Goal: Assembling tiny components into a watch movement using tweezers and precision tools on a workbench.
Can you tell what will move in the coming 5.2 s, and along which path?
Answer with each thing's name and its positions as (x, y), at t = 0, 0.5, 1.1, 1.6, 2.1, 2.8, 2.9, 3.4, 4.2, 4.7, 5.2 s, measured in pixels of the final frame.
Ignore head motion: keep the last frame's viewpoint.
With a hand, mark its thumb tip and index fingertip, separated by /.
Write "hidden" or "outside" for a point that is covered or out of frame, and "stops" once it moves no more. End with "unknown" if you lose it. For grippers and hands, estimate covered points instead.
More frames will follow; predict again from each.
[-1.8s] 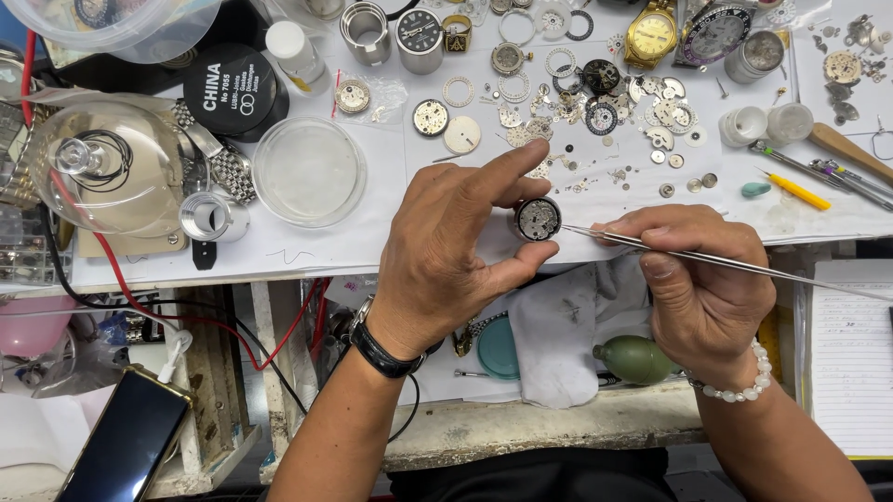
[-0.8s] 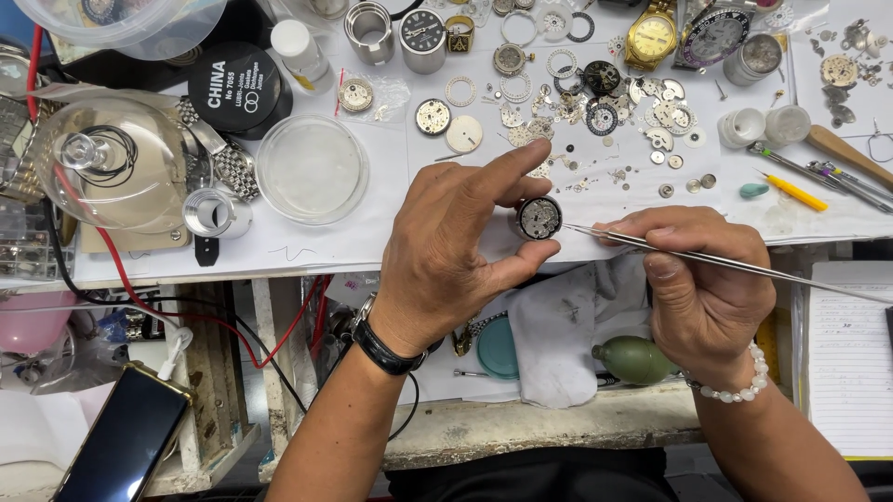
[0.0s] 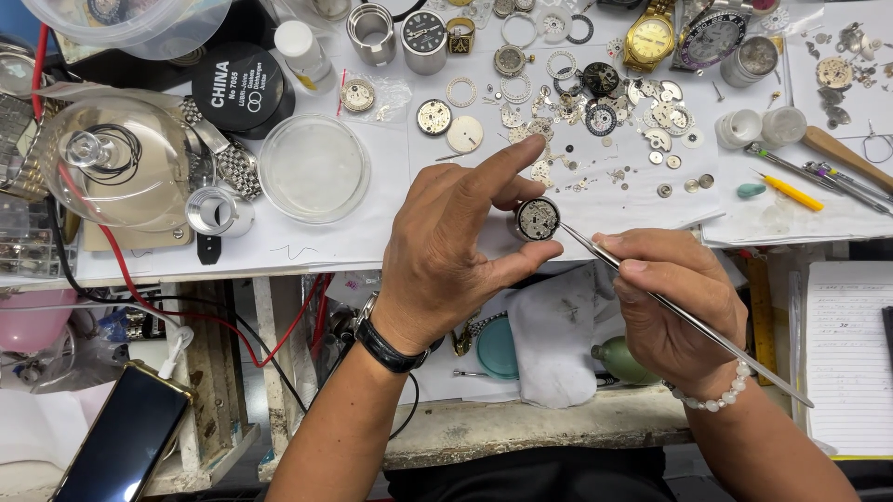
steel tweezers: (687, 315) (683, 317) (723, 202) (690, 210) (677, 224) (698, 227) (699, 234) (694, 235) (703, 240) hidden outside
left hand: (566, 239)/(529, 151) (564, 241)/(529, 152) (565, 237)/(526, 141) (562, 237)/(525, 141) (562, 237)/(526, 141) (564, 238)/(525, 142) (563, 239)/(525, 143) (563, 239)/(528, 142) (563, 237)/(527, 143) (571, 242)/(535, 136) (558, 235)/(551, 141)
right hand: (625, 284)/(633, 272) (625, 285)/(628, 275) (663, 207)/(657, 198) (647, 189)/(639, 187) (647, 192)/(640, 187) (655, 193)/(648, 185) (658, 199)/(650, 191) (649, 202)/(645, 196) (663, 205)/(656, 195) outside (850, 237)/(862, 220)

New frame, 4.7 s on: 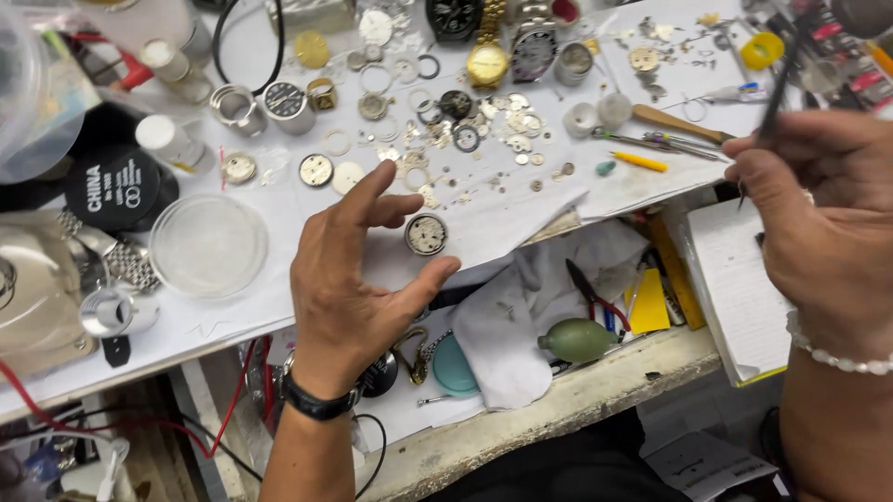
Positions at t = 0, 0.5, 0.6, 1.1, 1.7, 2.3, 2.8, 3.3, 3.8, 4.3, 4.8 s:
steel tweezers: (776, 98) (788, 174) (771, 174) (673, 180) (537, 202) stops
precision screwdriver with purple band: (678, 146) (678, 146) (678, 146) (678, 146) (657, 127) (439, 199) (433, 206) stops
left hand: (456, 252)/(383, 171) (445, 249)/(399, 172) (445, 249)/(398, 171) (454, 248)/(390, 174) (436, 251)/(406, 218) (438, 246)/(413, 212) stops
right hand: (743, 145)/(781, 114) (691, 188)/(693, 172) (675, 189)/(678, 173) (687, 160)/(683, 146) (638, 147)/(641, 132) (447, 203)/(448, 159) (445, 211)/(441, 172) (444, 211)/(439, 181) (446, 212)/(445, 182) stops

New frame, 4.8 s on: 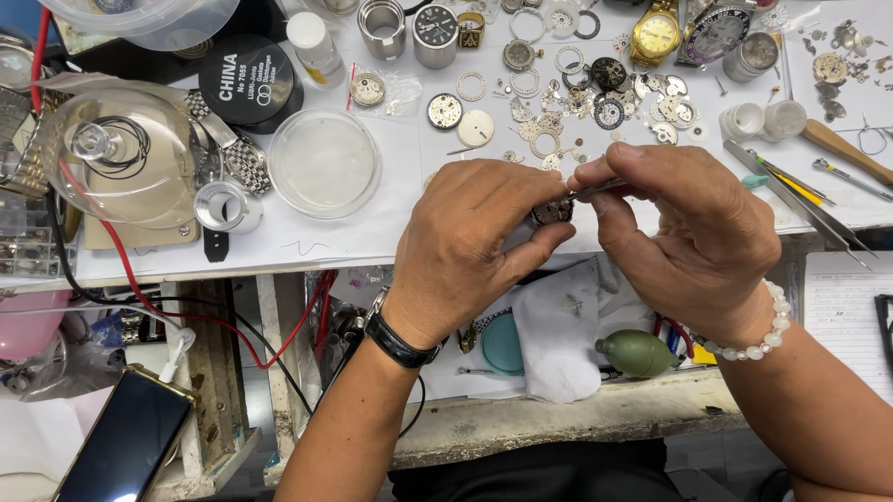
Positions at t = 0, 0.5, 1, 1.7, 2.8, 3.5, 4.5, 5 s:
left hand: (572, 225)/(565, 186) (574, 225)/(563, 186) (573, 224)/(563, 188) (572, 223)/(566, 186) (573, 224)/(564, 188) (574, 224)/(560, 192) (574, 227)/(542, 182) (574, 226)/(545, 186)
right hand: (592, 188)/(627, 160) (596, 188)/(635, 161) (596, 184)/(630, 161) (593, 187)/(626, 168) (591, 183)/(625, 163) (583, 185)/(625, 161) (590, 164)/(618, 139) (598, 160)/(615, 138)

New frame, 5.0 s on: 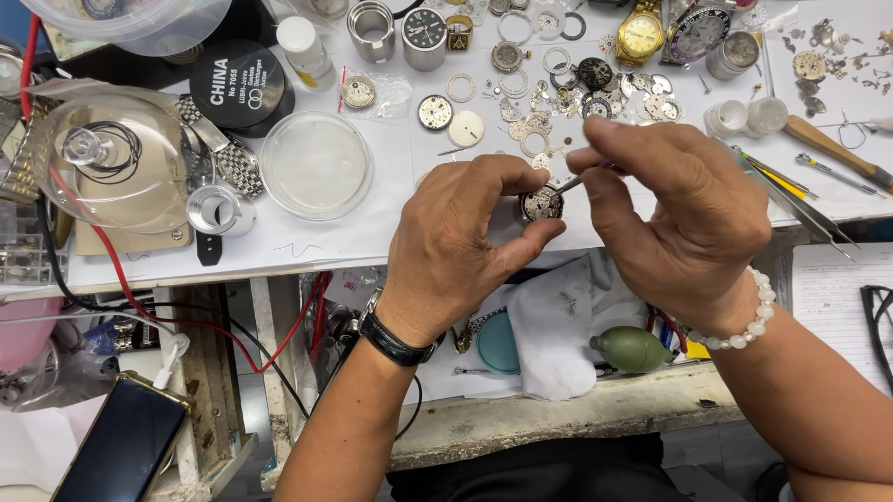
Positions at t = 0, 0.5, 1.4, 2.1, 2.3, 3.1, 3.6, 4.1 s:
precision screwdriver with purple band: (580, 177) (589, 172) (589, 176) (668, 288) (655, 295) (697, 268) (648, 227) (627, 231)
watch movement in round holder: (541, 205) (542, 205) (545, 204) (548, 226) (548, 226) (553, 206) (556, 196) (553, 193)
left hand: (563, 222)/(533, 183) (561, 222)/(531, 184) (561, 220)/(539, 181) (553, 367)/(507, 337) (546, 375)/(493, 336) (632, 276)/(566, 201) (579, 221)/(535, 157) (577, 220)/(535, 161)
right hand: (585, 156)/(600, 134) (581, 169)/(594, 137) (593, 172)/(621, 131) (662, 277)/(697, 238) (628, 290)/(662, 257) (686, 263)/(687, 253) (622, 229)/(622, 202) (606, 231)/(600, 215)

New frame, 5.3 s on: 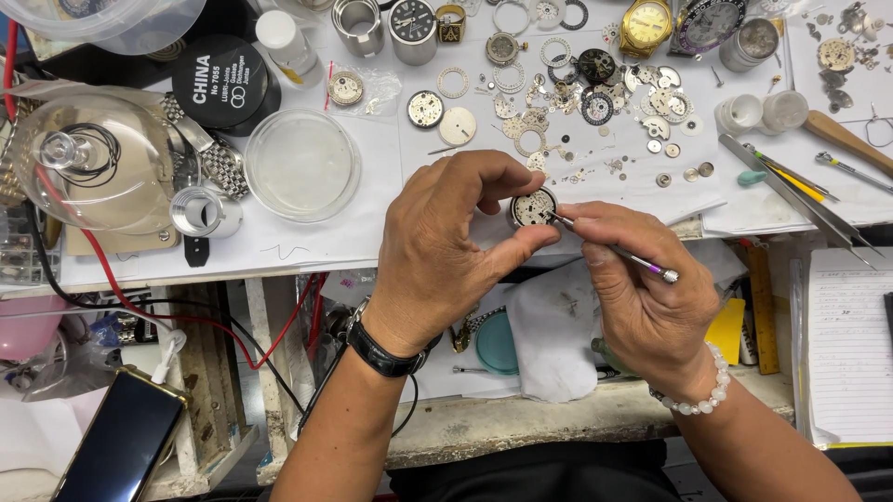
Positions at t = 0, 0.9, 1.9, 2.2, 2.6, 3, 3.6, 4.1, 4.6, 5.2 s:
precision screwdriver with purple band: (615, 247) (616, 246) (619, 250) (620, 251) (617, 246) (612, 254) (611, 252) (614, 249) (754, 260) (876, 182)
left hand: (563, 234)/(520, 180) (564, 235)/(522, 182) (564, 236)/(517, 175) (562, 234)/(518, 174) (557, 230)/(527, 155) (554, 230)/(530, 132) (553, 229)/(534, 138) (550, 230)/(533, 142) (556, 231)/(526, 139) (561, 227)/(553, 127)
right hand: (590, 242)/(581, 228) (591, 241)/(582, 227) (600, 250)/(594, 233) (600, 249)/(594, 232) (595, 245)/(590, 227) (581, 249)/(580, 231) (582, 246)/(580, 233) (587, 244)/(583, 229) (710, 236)/(712, 223) (859, 194)/(879, 177)

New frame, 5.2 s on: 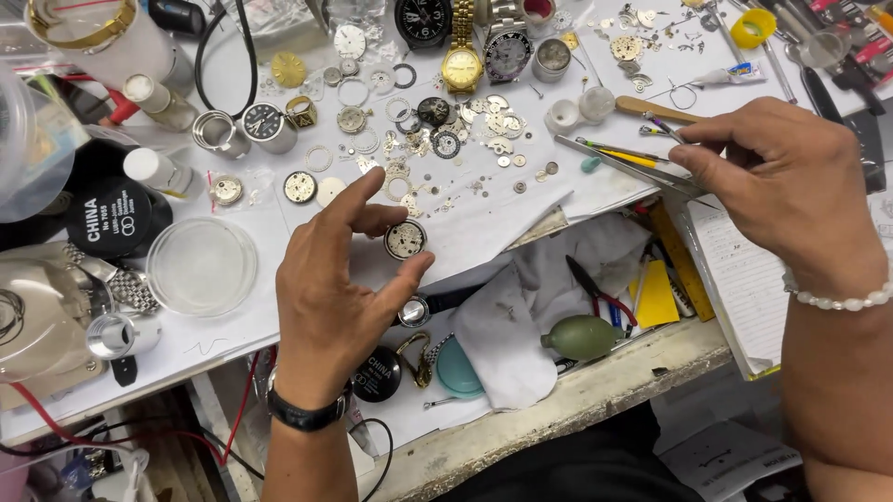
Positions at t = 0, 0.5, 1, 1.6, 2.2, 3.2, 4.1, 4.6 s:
steel tweezers: (632, 167) (644, 168) (702, 166) (555, 256) (546, 247) (510, 277) (506, 281) (517, 277)
precision screwdriver with purple band: (678, 138) (659, 140) stops
left hand: (427, 252)/(373, 179) (424, 248)/(358, 184) (421, 241)/(359, 178) (424, 241)/(361, 174) (424, 243)/(361, 175) (415, 249)/(344, 181) (415, 251)/(346, 180) (403, 260)/(347, 179)
right hand: (676, 150)/(685, 132) (653, 188)/(653, 146) (715, 208)/(700, 208) (514, 231)/(523, 225) (512, 224)/(516, 218) (489, 272)/(491, 254) (480, 271)/(480, 262) (488, 273)/(493, 256)

